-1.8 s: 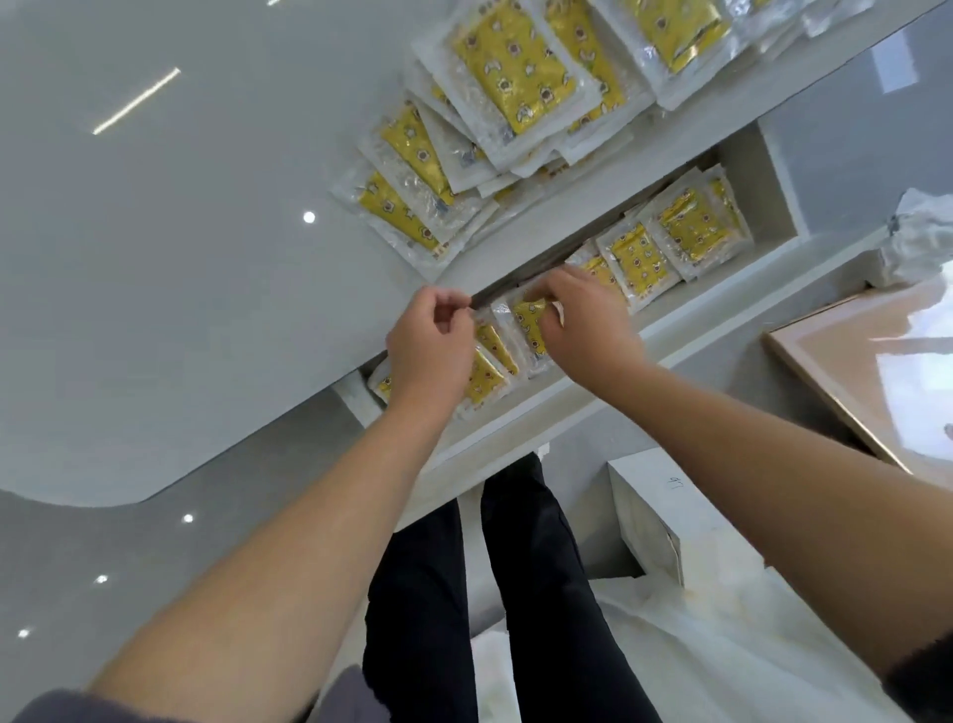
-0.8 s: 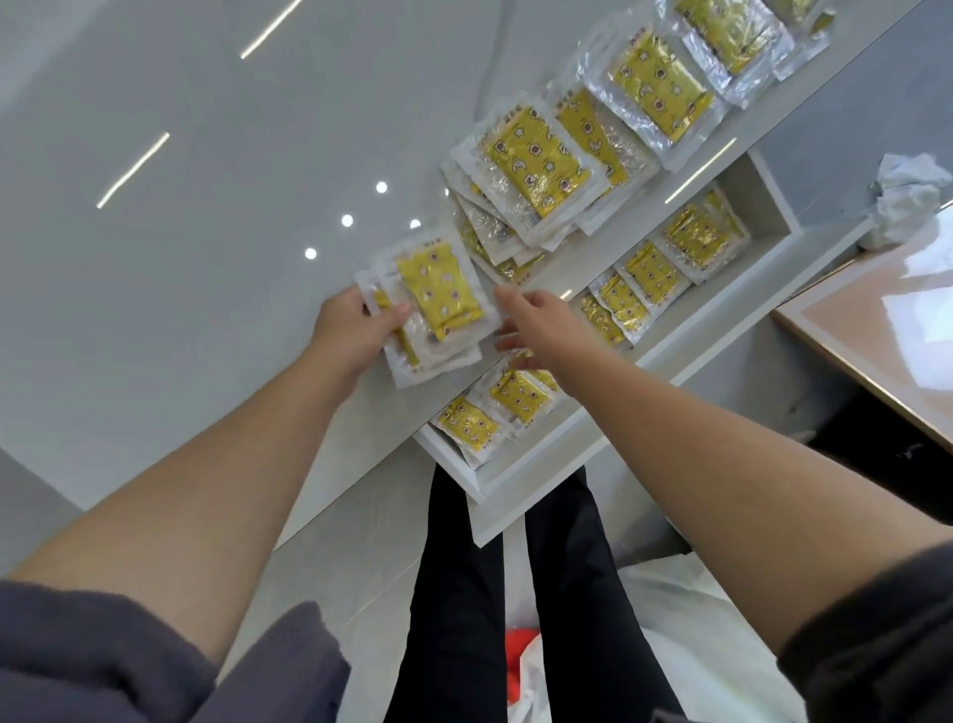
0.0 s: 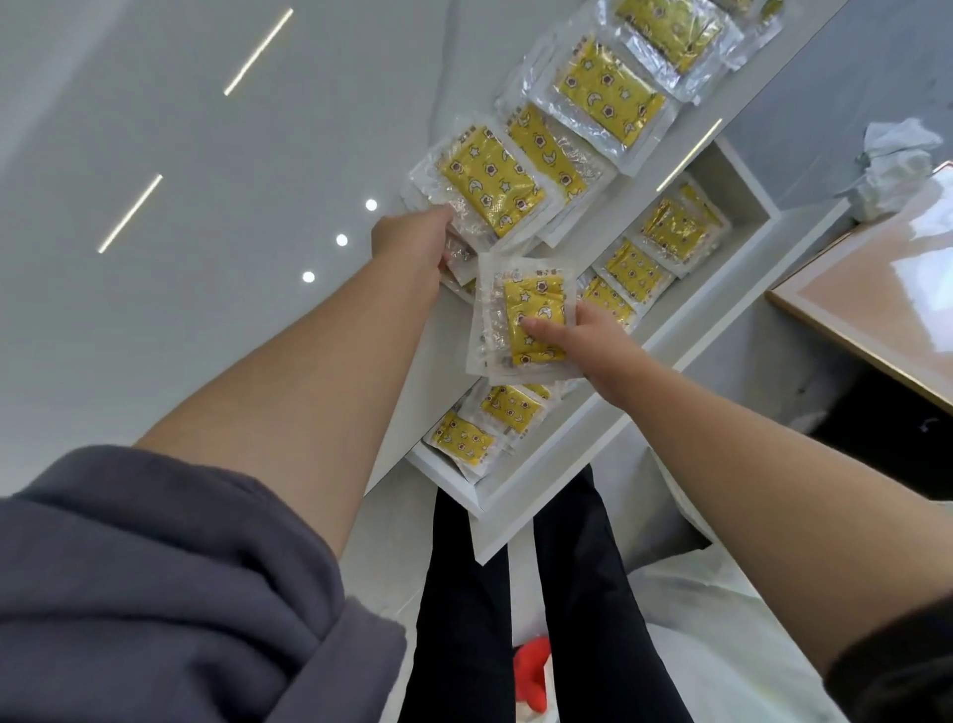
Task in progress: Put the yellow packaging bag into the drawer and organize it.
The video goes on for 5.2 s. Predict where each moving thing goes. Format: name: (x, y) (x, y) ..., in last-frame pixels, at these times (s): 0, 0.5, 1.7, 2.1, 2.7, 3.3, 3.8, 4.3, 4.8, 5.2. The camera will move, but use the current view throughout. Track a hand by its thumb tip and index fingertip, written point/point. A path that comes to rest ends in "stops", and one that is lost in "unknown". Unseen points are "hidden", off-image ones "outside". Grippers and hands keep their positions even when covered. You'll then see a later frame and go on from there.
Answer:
stack of yellow packets: (526, 319) (536, 323) (676, 237) (669, 232) (688, 217) (683, 231) (689, 219) stops
bunch of yellow packets: (451, 231) (452, 240) (588, 314) (579, 331) (564, 338) hidden hidden hidden hidden hidden
stack of yellow packets: hidden hidden hidden hidden hidden hidden (460, 206) (460, 206) (462, 207) (454, 254)
left hand: (453, 214)/(443, 226) (439, 217)/(421, 218) (611, 290)/(580, 300) (588, 293)/(551, 312) (578, 328)/(535, 321) (608, 288)/(590, 263) (658, 256)/(651, 249) (475, 254)/(438, 251) (456, 295)/(473, 260) (462, 244)/(453, 251)
right hand: (518, 322)/(524, 323) (531, 330)/(529, 327) (682, 240)/(682, 215) (681, 235)/(676, 223) (730, 220)/(721, 184) (675, 228)/(636, 202) (698, 231)/(669, 218) (578, 265)/(567, 258) (499, 256)/(515, 270) (499, 297)/(518, 298)

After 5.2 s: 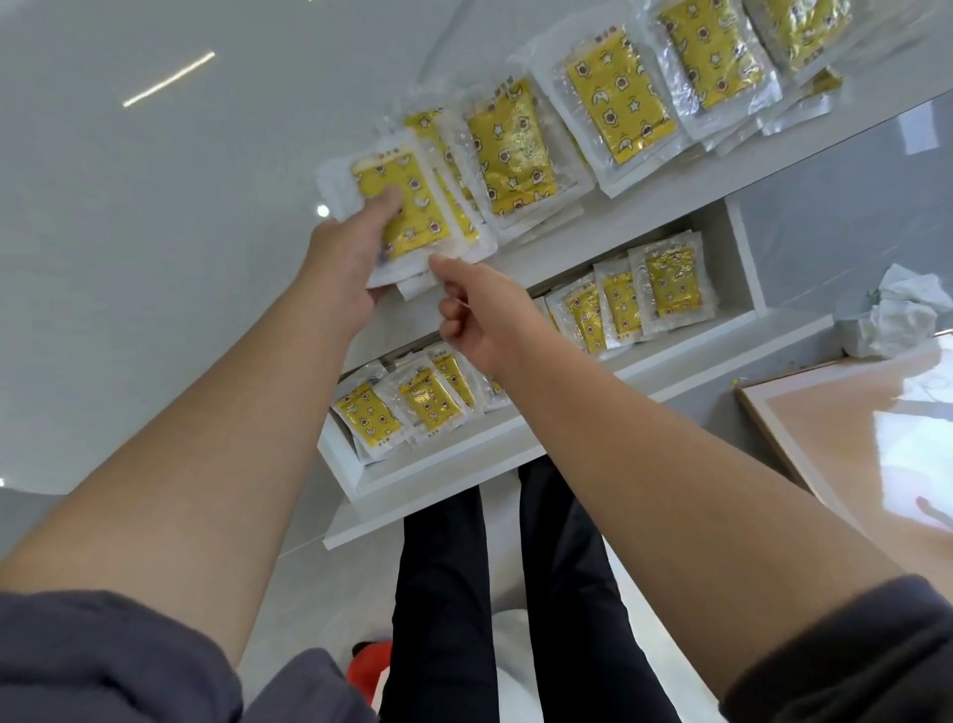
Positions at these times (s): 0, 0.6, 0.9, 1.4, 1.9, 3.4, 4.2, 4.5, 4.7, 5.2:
stack of yellow packets: (402, 209) (444, 293) (464, 298) (483, 319) (478, 331) (604, 319) (511, 362) stops
bunch of yellow packets: hidden (400, 186) (405, 189) (362, 218) (294, 262) (477, 381) (397, 403) (388, 400) stops
left hand: (407, 198)/(401, 206) (351, 239)/(359, 236) (413, 194)/(404, 205) (368, 233)/(354, 226) (286, 252)/(276, 252) (468, 363)/(443, 366) (381, 396)/(345, 373) (451, 375)/(446, 331) (431, 380)/(423, 345) (501, 351)/(499, 314)
right hand: (428, 271)/(448, 280) (452, 285)/(456, 279) (477, 291)/(479, 284) (495, 311)/(494, 303) (489, 320)/(488, 316) (605, 318)/(612, 286) (493, 359)/(499, 346) (521, 352)/(522, 353) (540, 333)/(543, 306) (560, 321)/(517, 307)

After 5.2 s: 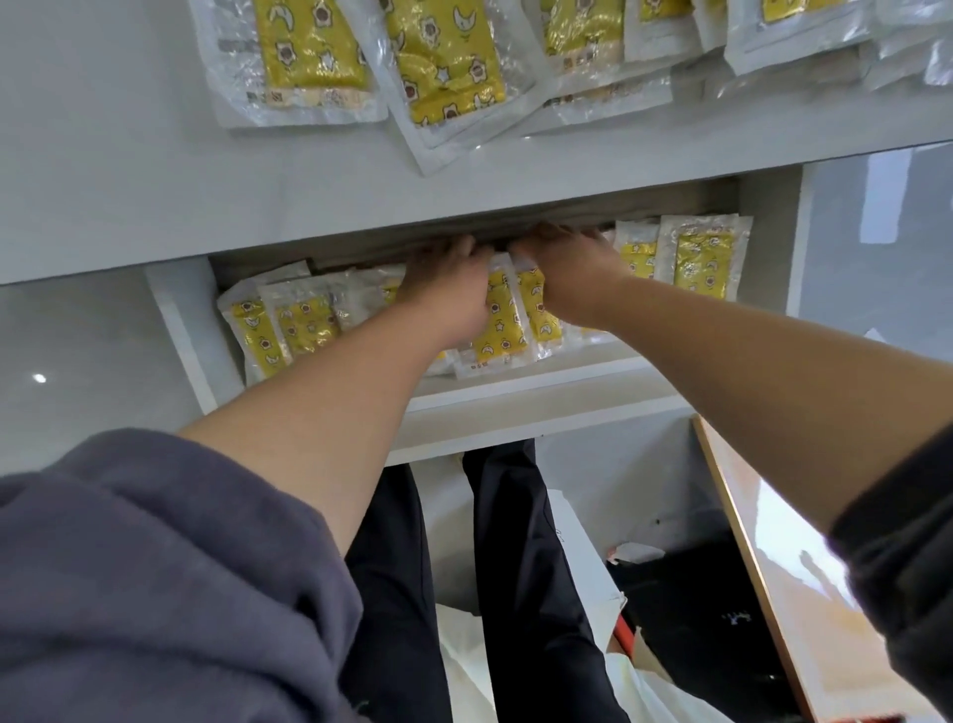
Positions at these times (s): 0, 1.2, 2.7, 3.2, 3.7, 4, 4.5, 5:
stack of yellow packets: (380, 52) outside (863, 53) (596, 315) (462, 319) (460, 307) (582, 296) (601, 288)
bunch of yellow packets: hidden outside outside (402, 279) (349, 326) (342, 331) (347, 322) (355, 322)
left hand: (476, 298)/(485, 252) outside outside (362, 252)/(377, 228) (336, 295)/(302, 308) (280, 299)/(281, 311) (364, 317)/(325, 267) (428, 291)/(398, 250)
right hand: (561, 279)/(510, 248) (421, 64)/(419, 8) (922, 28)/(846, 38) (615, 314)/(581, 313) (457, 305)/(488, 288) (480, 294)/(502, 320) (626, 288)/(622, 312) (657, 283)/(659, 296)

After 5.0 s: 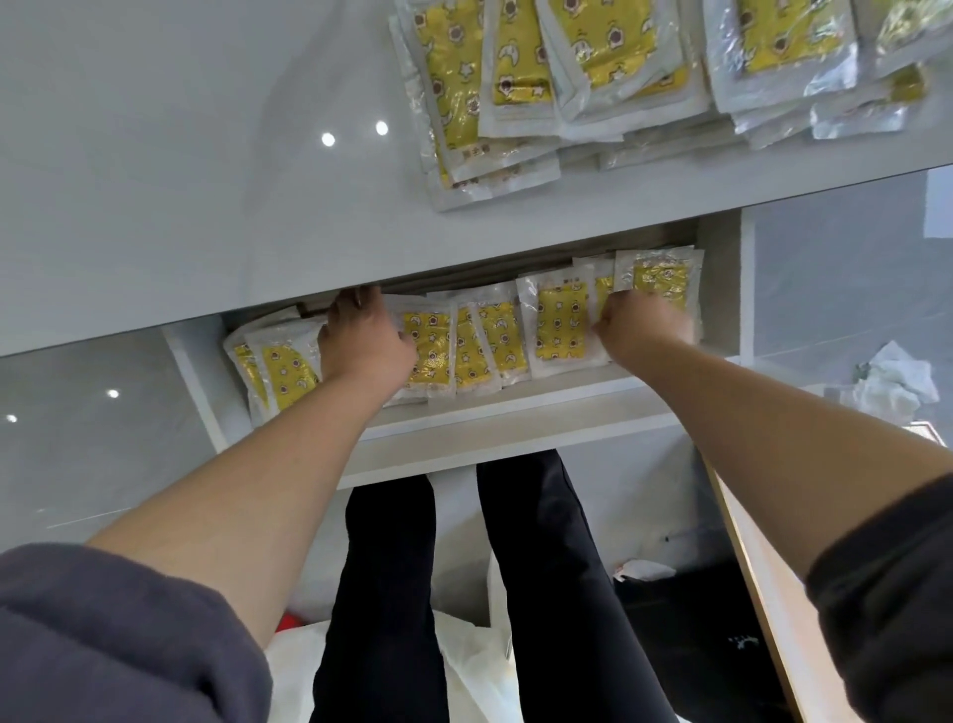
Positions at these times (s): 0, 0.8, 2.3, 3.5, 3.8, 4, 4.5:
bundle of yellow packets: (529, 67) (525, 39) (365, 161) (565, 315) stops
left hand: (395, 331)/(370, 295) (461, 66)/(423, 91) (336, 129)/(312, 116) (544, 306)/(491, 303) (506, 301)/(489, 330) (464, 326)/(442, 341) (533, 316)/(519, 259)
right hand: (612, 315)/(617, 326) (613, 71)/outside (363, 141)/(387, 127) (623, 302)/(648, 276) (659, 300)/(667, 299) (706, 300)/(693, 304) (683, 293)/(693, 240)

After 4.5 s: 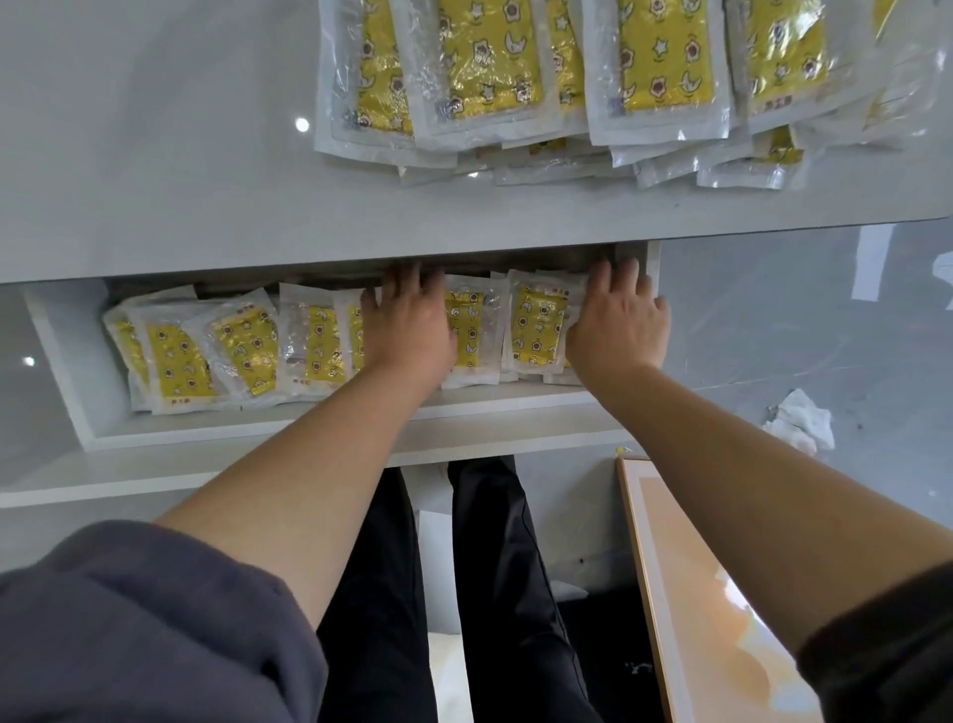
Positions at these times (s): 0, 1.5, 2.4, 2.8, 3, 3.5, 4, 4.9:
bundle of yellow packets: (468, 328) (446, 330) (446, 330) hidden hidden hidden hidden hidden
stack of yellow packets: (484, 63) (484, 63) (484, 63) (484, 63) (484, 63) (484, 63) (484, 63) (347, 65)
left hand: (442, 325)/(434, 265) (306, 339)/(312, 280) (196, 342)/(187, 308) (238, 338)/(232, 261) (307, 335)/(316, 262) (393, 314)/(408, 259) (319, 98)/(265, 43) (297, 33)/(297, 17)
right hand: (589, 319)/(603, 269) (420, 336)/(374, 272) (367, 335)/(338, 278) (403, 314)/(390, 251) (417, 327)/(408, 277) (478, 318)/(476, 255) (519, 188)/(486, 121) (397, 85)/(458, 38)

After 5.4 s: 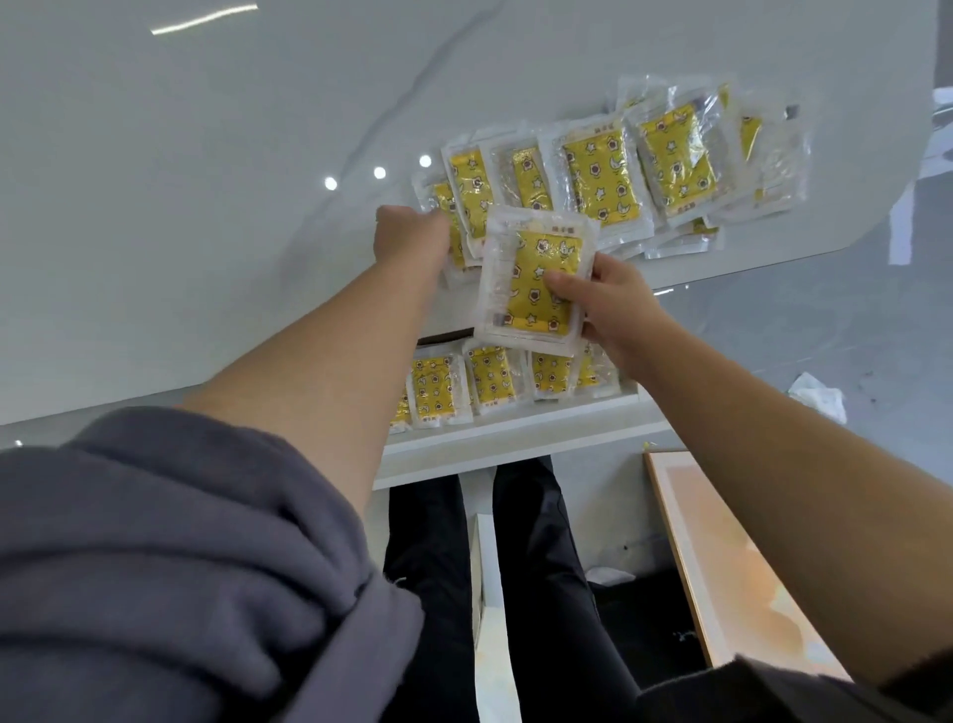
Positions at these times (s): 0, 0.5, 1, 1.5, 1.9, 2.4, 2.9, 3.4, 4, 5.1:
stack of yellow packets: (538, 280) (540, 297) (545, 321) (538, 332) (529, 344) (532, 336) (539, 346) (551, 362) (551, 391) (561, 366)
bunch of shiny yellow packets: (448, 224) (442, 226) (449, 237) (428, 251) (444, 233) (456, 243) (461, 238) (431, 268) (398, 306) (449, 388)
left hand: (439, 224)/(433, 225) (437, 205)/(426, 213) (474, 196)/(413, 211) (434, 222)/(397, 224) (461, 195)/(408, 203) (491, 256)/(449, 222) (483, 241)/(464, 210) (446, 267)/(397, 226) (396, 313)/(355, 279) (455, 395)/(419, 372)
right hand: (543, 277)/(545, 269) (549, 291)/(549, 281) (552, 314)/(552, 304) (545, 325)/(545, 313) (536, 337)/(536, 326) (540, 327)/(540, 317) (546, 339)/(549, 330) (556, 356)/(559, 347) (552, 387)/(556, 381) (554, 362)/(579, 346)

